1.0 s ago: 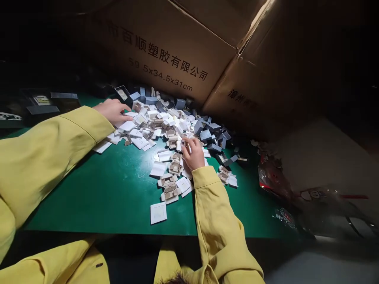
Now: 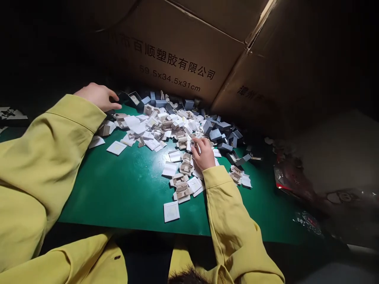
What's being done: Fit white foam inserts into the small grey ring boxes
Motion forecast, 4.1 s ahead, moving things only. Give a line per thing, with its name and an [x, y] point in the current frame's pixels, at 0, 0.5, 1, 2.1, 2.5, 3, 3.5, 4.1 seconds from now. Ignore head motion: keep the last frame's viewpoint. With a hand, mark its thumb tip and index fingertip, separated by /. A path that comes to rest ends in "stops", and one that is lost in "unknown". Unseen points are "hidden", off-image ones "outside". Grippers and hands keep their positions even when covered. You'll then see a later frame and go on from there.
grey hinged ring box: hidden [167, 122] [189, 149] [179, 138] [175, 138] [177, 140] [178, 141] [180, 146]
left hand: [122, 111]/[116, 103] [158, 103]/[164, 106] [184, 147]/[186, 148] [175, 132]/[186, 137] [173, 129]/[186, 137] [175, 132]/[185, 139] [177, 134]/[186, 140] [180, 138]/[187, 143]
right hand: [194, 148]/[192, 140] [192, 147]/[198, 133] [191, 149]/[189, 143] [195, 145]/[197, 147] [192, 148]/[187, 148] [188, 151]/[186, 150] [192, 148]/[189, 146] [196, 145]/[196, 146]

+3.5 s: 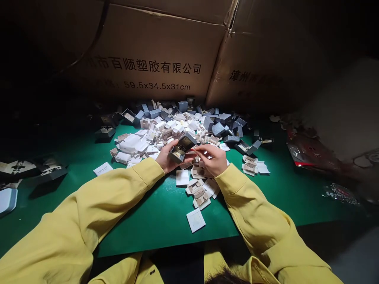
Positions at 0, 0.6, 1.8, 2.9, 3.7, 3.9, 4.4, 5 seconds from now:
grey hinged ring box: [182, 148] [186, 151] [192, 153] stops
white folded box liner: [198, 152] [196, 151] [194, 156] [192, 158] [189, 160] [188, 160] hidden hidden
left hand: [180, 140]/[190, 143] [183, 143]/[192, 147] [193, 157]/[194, 147] [192, 150]/[194, 146] [188, 145]/[194, 152] [187, 146]/[193, 151] [189, 148]/[193, 149] [193, 157]/[193, 146]
right hand: [199, 151]/[195, 150] [202, 147]/[201, 147] [194, 154]/[192, 155] [197, 151]/[194, 148] [193, 157]/[189, 158] [193, 158]/[189, 160] [194, 161]/[188, 162] [196, 164]/[188, 163]

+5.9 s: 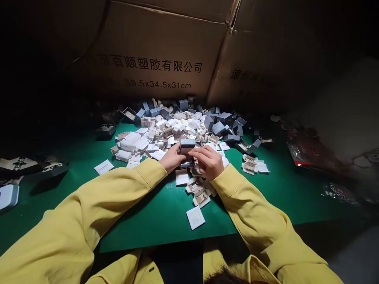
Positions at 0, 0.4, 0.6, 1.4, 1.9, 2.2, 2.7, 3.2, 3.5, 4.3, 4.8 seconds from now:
grey hinged ring box: [187, 151] [181, 147] [182, 147] [176, 145] [178, 144] [178, 144] [180, 146] [183, 147] [182, 148] [190, 149] [192, 156]
white folded box liner: hidden [182, 149] [183, 149] [177, 148] [179, 147] [179, 147] [182, 150] [184, 151] [183, 152] [189, 154] [192, 158]
flat white lid insert: hidden hidden hidden hidden hidden hidden [201, 145] [204, 140] [208, 141] [195, 145] [193, 148]
left hand: [189, 159]/[191, 145] [187, 154]/[190, 144] [187, 149]/[189, 142] [178, 142]/[189, 143] [180, 142]/[190, 142] [181, 143]/[189, 142] [183, 144]/[190, 143] [186, 146]/[190, 142] [185, 145]/[192, 144] [185, 141]/[196, 144] [189, 145]/[195, 148]
right hand: [198, 158]/[188, 154] [195, 158]/[193, 150] [196, 157]/[193, 148] [189, 154]/[190, 155] [191, 153]/[191, 145] [193, 152]/[192, 140] [202, 145]/[199, 138] [209, 139]/[209, 138] [208, 141]/[211, 131] [204, 148]/[200, 143] [202, 149]/[197, 147]

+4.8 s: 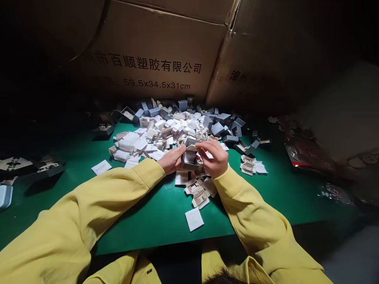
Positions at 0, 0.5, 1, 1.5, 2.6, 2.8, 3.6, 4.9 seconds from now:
grey hinged ring box: [190, 156] [191, 155] [191, 155] [185, 151] [181, 150] [180, 151] [176, 147] [177, 146]
white folded box liner: [190, 159] [190, 159] [187, 157] [184, 156] [180, 155] [180, 155] [176, 150] [178, 149]
flat white lid insert: [191, 148] [192, 149] [191, 151] [184, 145] [184, 144] [184, 144] [179, 141] [177, 139]
left hand: [188, 146]/[194, 149] [190, 149]/[195, 147] [193, 157]/[196, 148] [185, 147]/[187, 142] [185, 146]/[190, 147] [184, 146]/[190, 147] [179, 142]/[186, 142] [180, 141]/[185, 141]
right hand: [201, 150]/[195, 147] [199, 149]/[193, 146] [198, 150]/[195, 143] [194, 153]/[194, 151] [195, 154]/[191, 142] [194, 155]/[191, 142] [194, 154]/[192, 141] [200, 150]/[199, 138]

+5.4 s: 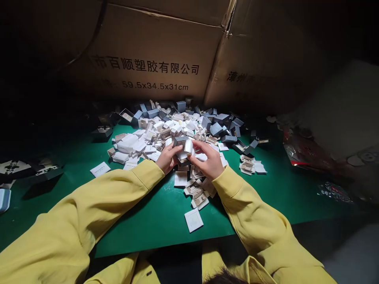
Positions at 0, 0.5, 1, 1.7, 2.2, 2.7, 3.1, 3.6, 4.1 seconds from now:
grey hinged ring box: [181, 148] [182, 151] [182, 154] [180, 153] [182, 153] stops
white foam ring cushion: [188, 147] [187, 148] [188, 147] [186, 149] [186, 156] [187, 157] [186, 159] [186, 159] [183, 159]
right hand: [191, 156]/[190, 142] [189, 158]/[189, 144] [189, 156]/[190, 144] [186, 161]/[188, 145] [186, 162]/[188, 154] [187, 162]/[187, 155] [186, 163]/[187, 160] [186, 165]/[184, 159] [183, 171]/[181, 159]

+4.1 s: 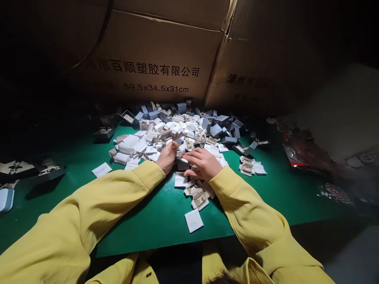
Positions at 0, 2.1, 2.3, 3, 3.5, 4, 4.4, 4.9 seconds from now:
right hand: [184, 171]/[182, 160] [187, 158]/[188, 157] [184, 160]/[187, 157] [189, 159]/[187, 151] [187, 163]/[184, 160] [184, 163]/[184, 164] [183, 164]/[182, 160] [181, 165]/[179, 159]

